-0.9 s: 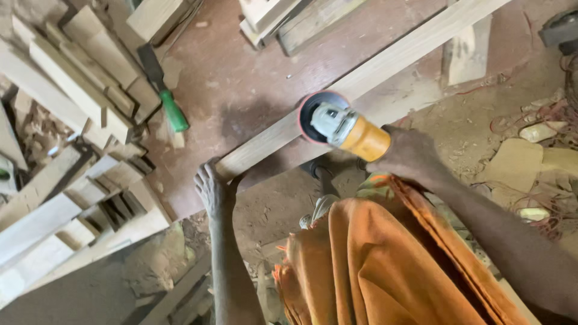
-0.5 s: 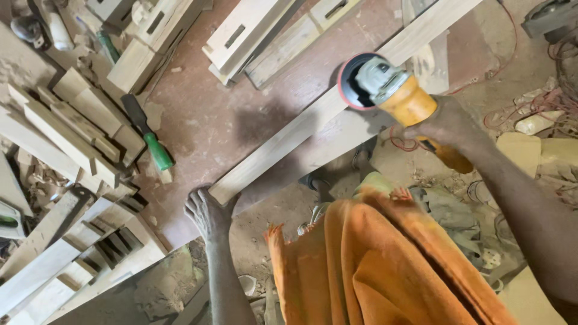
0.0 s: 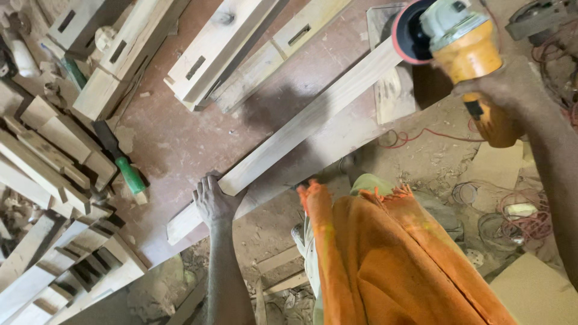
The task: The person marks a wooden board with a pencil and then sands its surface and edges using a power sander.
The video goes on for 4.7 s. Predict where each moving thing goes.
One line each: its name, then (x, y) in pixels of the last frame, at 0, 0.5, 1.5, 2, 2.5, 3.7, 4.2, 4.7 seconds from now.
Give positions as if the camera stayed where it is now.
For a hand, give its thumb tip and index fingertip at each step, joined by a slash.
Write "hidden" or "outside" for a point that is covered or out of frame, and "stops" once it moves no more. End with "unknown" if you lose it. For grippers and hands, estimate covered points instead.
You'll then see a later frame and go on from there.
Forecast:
yellow power sander with round disc: (462, 50) (389, 87) (358, 132) (467, 53) (492, 34) (344, 140) (420, 67) (458, 42)
left hand: (248, 187)/(220, 176) (251, 187)/(219, 177) (247, 189)/(217, 177) (249, 186)/(217, 178) (249, 187)/(219, 178) (245, 190)/(218, 180) (242, 194)/(210, 185) (241, 196)/(203, 184)
right hand: (457, 96)/(474, 81) (397, 126)/(405, 105) (361, 165)/(378, 138) (472, 97)/(484, 75) (479, 74)/(477, 64) (363, 176)/(367, 136) (419, 112)/(429, 99) (449, 87)/(467, 73)

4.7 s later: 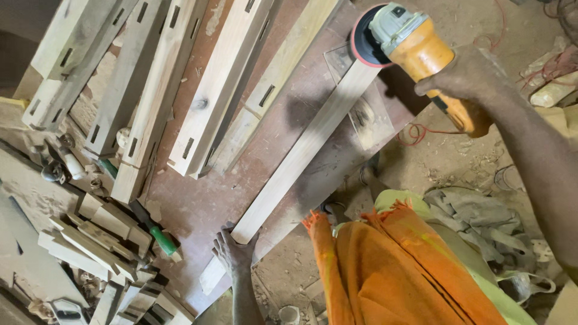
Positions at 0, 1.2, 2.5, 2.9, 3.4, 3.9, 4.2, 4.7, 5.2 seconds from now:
yellow power sander with round disc: (417, 50) (366, 101) (333, 151) (408, 60) (401, 90) (346, 155) (324, 182) (285, 230) (300, 204)
left hand: (259, 232)/(224, 229) (258, 233)/(223, 228) (258, 232)/(230, 226) (258, 233)/(226, 226) (260, 231)/(232, 226) (259, 228)/(233, 224) (256, 231)/(221, 221) (235, 257)/(199, 257) (234, 257)/(201, 256)
right hand: (420, 94)/(438, 74) (383, 142)/(384, 117) (351, 188)/(356, 160) (416, 103)/(440, 85) (416, 129)/(425, 108) (365, 187)/(367, 159) (341, 214)/(341, 185) (306, 257)/(296, 222) (314, 233)/(323, 208)

